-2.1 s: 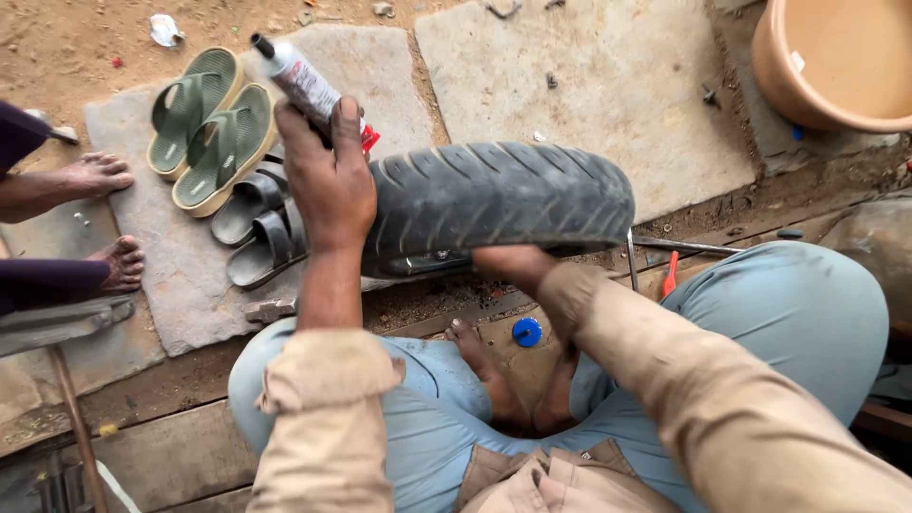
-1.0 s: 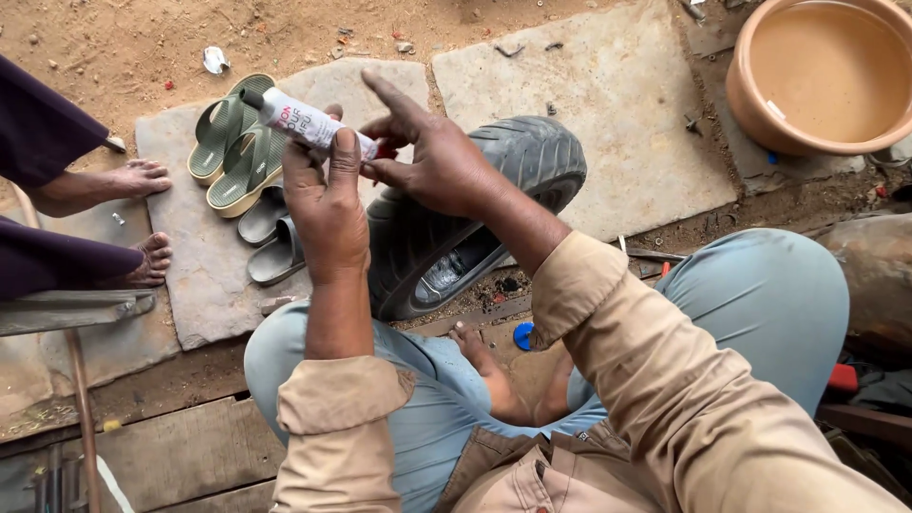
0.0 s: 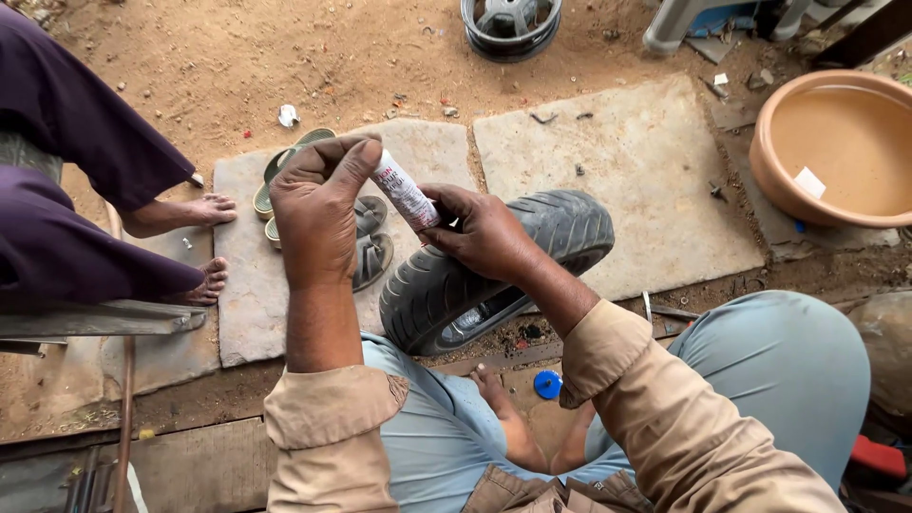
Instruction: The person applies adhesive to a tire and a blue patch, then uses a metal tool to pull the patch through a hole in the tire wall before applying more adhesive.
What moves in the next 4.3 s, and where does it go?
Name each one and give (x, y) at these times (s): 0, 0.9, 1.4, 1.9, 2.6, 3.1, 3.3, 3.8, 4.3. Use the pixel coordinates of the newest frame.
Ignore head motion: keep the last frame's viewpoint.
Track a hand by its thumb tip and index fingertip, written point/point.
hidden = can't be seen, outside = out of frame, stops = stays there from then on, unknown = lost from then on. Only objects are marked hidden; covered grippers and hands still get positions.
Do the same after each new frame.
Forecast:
black scooter tire: (492, 274) (492, 274) (466, 264) (463, 254) (462, 244) (462, 243) (461, 243) (462, 251) (475, 293)
white and red adhesive tube: (403, 192) (405, 195) (464, 226) (484, 299) (487, 296) (490, 294) (491, 293) (538, 305) (441, 187)
left hand: (372, 148)/(366, 140) (368, 134)/(355, 146) (367, 228)/(356, 237) (375, 226)/(363, 236) (373, 225)/(364, 233) (375, 224)/(366, 233) (374, 223)/(365, 232) (375, 217)/(374, 222) (363, 197)/(372, 196)
right hand: (424, 239)/(415, 193) (423, 235)/(420, 177) (471, 270)/(460, 238) (505, 312)/(498, 299) (479, 295)/(473, 285) (487, 290)/(482, 282) (502, 300)/(503, 292) (556, 342)/(532, 318) (447, 240)/(442, 213)

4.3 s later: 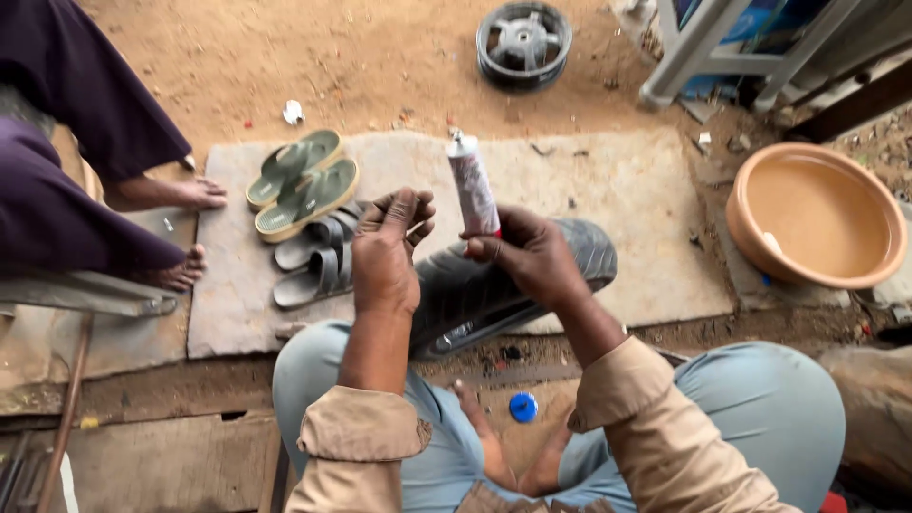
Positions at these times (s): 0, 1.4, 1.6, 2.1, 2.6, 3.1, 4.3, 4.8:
black scooter tire: (499, 285) (499, 285) (499, 285) (499, 285) (493, 271) (508, 252) (509, 243) (511, 244)
white and red adhesive tube: (475, 192) (464, 208) (462, 208) (467, 198) (407, 211) (437, 199) stops
small black tube cap: hidden hidden hidden (447, 145) (405, 192) (440, 180) stops
left hand: (401, 192)/(408, 193) (449, 149)/(453, 143) (446, 151)/(436, 143) (446, 185)/(449, 155) (434, 221)/(410, 210) (458, 210)/(436, 204) stops
right hand: (475, 242)/(471, 218) (470, 251)/(466, 226) (472, 253)/(467, 224) (472, 247)/(469, 214) (496, 336)/(493, 316) (472, 361)/(439, 306) (465, 374)/(448, 327) (473, 374)/(467, 369)

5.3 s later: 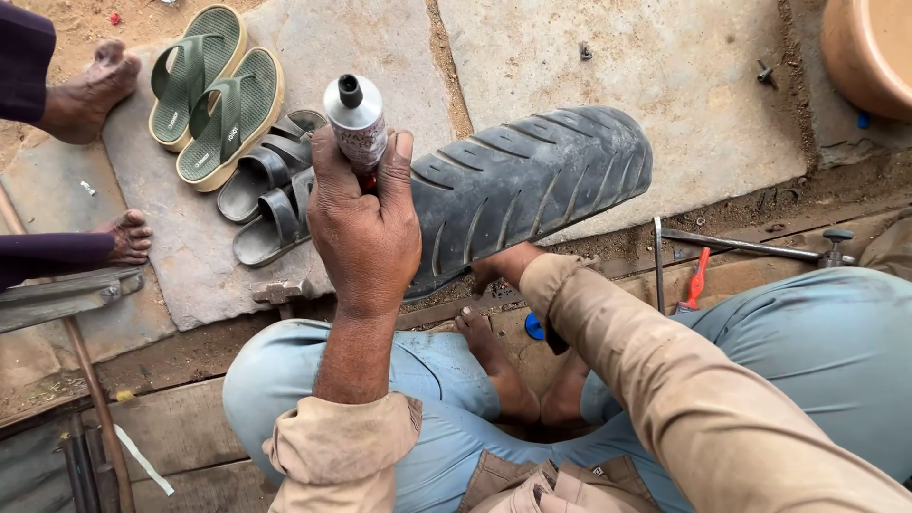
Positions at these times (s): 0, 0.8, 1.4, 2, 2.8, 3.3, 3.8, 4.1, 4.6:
black scooter tire: (506, 192) (508, 186) (509, 186) (506, 187) (512, 190) (514, 204) (513, 182) (510, 157) (499, 132)
white and red adhesive tube: (358, 127) (348, 113) (345, 110) (341, 129) (353, 136) (355, 167) (357, 123) (353, 62) (360, 18)
small black tube cap: (349, 90) (335, 70) (332, 67) (328, 93) (344, 107) (348, 149) (348, 95) (344, 14) hidden
left hand: (406, 139)/(366, 135) (401, 129)/(364, 129) (401, 126)/(364, 128) (397, 138)/(360, 135) (404, 145)/(369, 139) (409, 168)/(374, 169) (407, 131)/(360, 127) (404, 88)/(360, 82) (402, 24)/(363, 17)
right hand: (480, 299)/(455, 245) (473, 294)/(468, 274) (471, 291)/(443, 234) (464, 287)/(458, 265) (497, 291)/(485, 258) (466, 279)/(447, 235) (461, 272)/(432, 222) (475, 264)/(442, 207) (473, 255)/(439, 209)

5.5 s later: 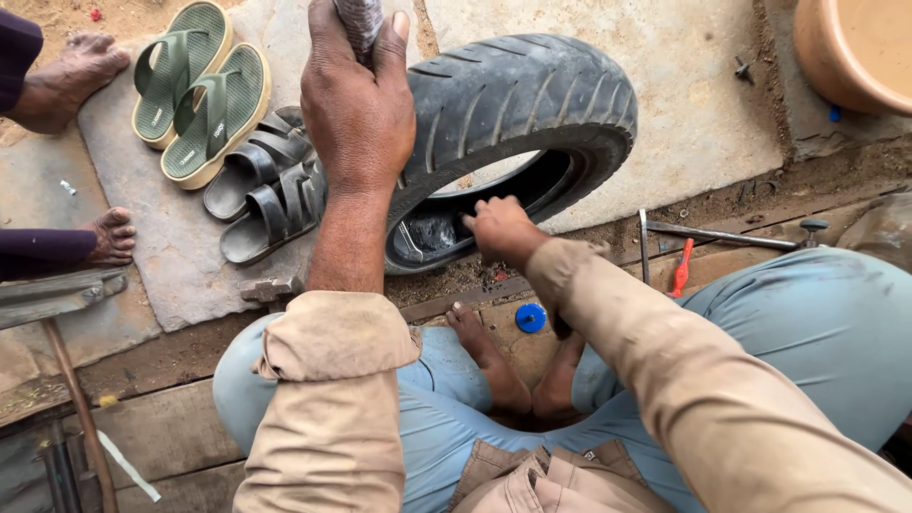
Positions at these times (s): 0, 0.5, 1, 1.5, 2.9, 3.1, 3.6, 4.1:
black scooter tire: (484, 143) (475, 151) (472, 168) (477, 166) (470, 181) (476, 169) (469, 156) (463, 162)
white and red adhesive tube: (359, 21) (336, 26) (333, 91) hidden (346, 86) (344, 87) (331, 84) (319, 70)
round blue patch with stem: (530, 318) (530, 318) (518, 320) (471, 404) (443, 237) (437, 236) (432, 231) (456, 245)
left hand: (398, 23)/outside (370, 25)/(327, 9) (364, 82)/(329, 74) (374, 96)/(373, 111) (379, 97)/(331, 82) (380, 91)/(339, 84) (367, 76)/(325, 58) (355, 62)/(315, 56)
right hand: (486, 271)/(465, 217) (538, 277)/(539, 269) (525, 319)/(537, 309) (521, 365)/(505, 358) (458, 222)/(469, 220) (451, 222)/(462, 221) (445, 224)/(450, 225) (470, 232)/(476, 226)

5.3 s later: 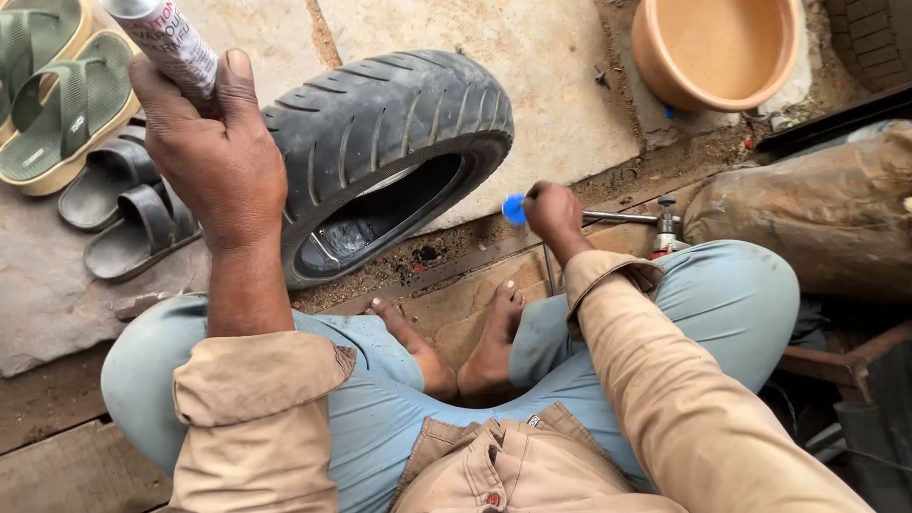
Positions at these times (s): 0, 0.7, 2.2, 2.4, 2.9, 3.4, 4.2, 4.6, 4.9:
black scooter tire: (382, 160) (389, 149) (386, 245) (386, 245) (405, 223) (404, 162) (411, 169) (414, 171) (431, 193)
white and red adhesive tube: (168, 40) (202, 51) (255, 89) (296, 66) (444, 13) (550, 139) (554, 167) (550, 164) (712, 24)
round blue patch with stem: (514, 209) (508, 190) (508, 190) (508, 190) (508, 190) (508, 190) (508, 190) (512, 188) (632, 24)
small black tube cap: hidden outside hidden (207, 11) outside (527, 58) (551, 151) (545, 152) outside
left hand: (234, 71)/(185, 58) (267, 61)/(229, 66) (95, 16)/outside (168, 74)/outside (388, 267)/(319, 169) (398, 184)/(318, 120) (429, 181)/(369, 103) (444, 194)/(395, 121) (474, 229)/(450, 162)
right hand: (522, 204)/(527, 199) (561, 47)/(563, 40) (294, 153)/(292, 126) (323, 137)/(309, 93) (408, 53)/(411, 13) (529, 142)/(533, 133) (537, 181)/(550, 171) (547, 176)/(555, 170) (691, 38)/(708, 23)

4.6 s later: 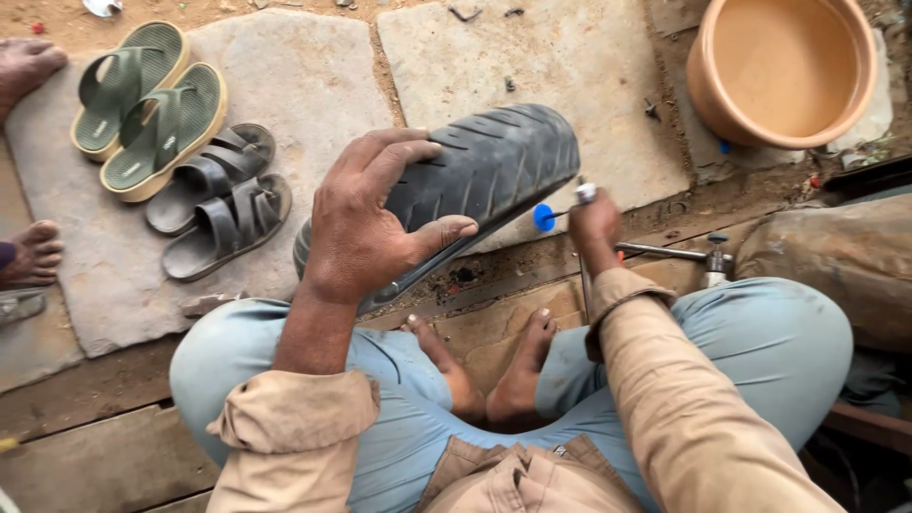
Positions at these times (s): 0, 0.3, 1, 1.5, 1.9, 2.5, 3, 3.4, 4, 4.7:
black scooter tire: (449, 200) (464, 222) (473, 300) stops
white and red adhesive tube: (586, 194) (765, 68) (608, 213) (762, 279) (862, 368) (762, 361) (808, 431) stops
round blue patch with stem: (544, 217) (680, 68) (410, 274) (369, 246) (407, 247) (527, 313) (583, 344) (499, 303) (479, 286) (502, 297)
small black tube cap: (581, 181) (775, 44) (612, 183) (888, 181) (823, 234) (769, 279) (819, 352) stops
left hand: (476, 228)/(434, 154) (504, 265)/(485, 198) (413, 230)/(422, 229) (359, 203)/(375, 214) (371, 215)/(385, 223) (478, 244)/(489, 257) (526, 247)/(536, 254) (468, 238)/(471, 238) (448, 231)/(453, 231) (467, 239)/(470, 237)
right hand: (582, 206)/(590, 199) (742, 81)/(761, 67) (534, 220)/(578, 182) (773, 266)/(762, 206) (871, 313)/(862, 289) (772, 323)/(819, 289) (670, 307)/(674, 282) (653, 292)/(635, 242) (682, 284)/(656, 294) (656, 280)/(658, 262)

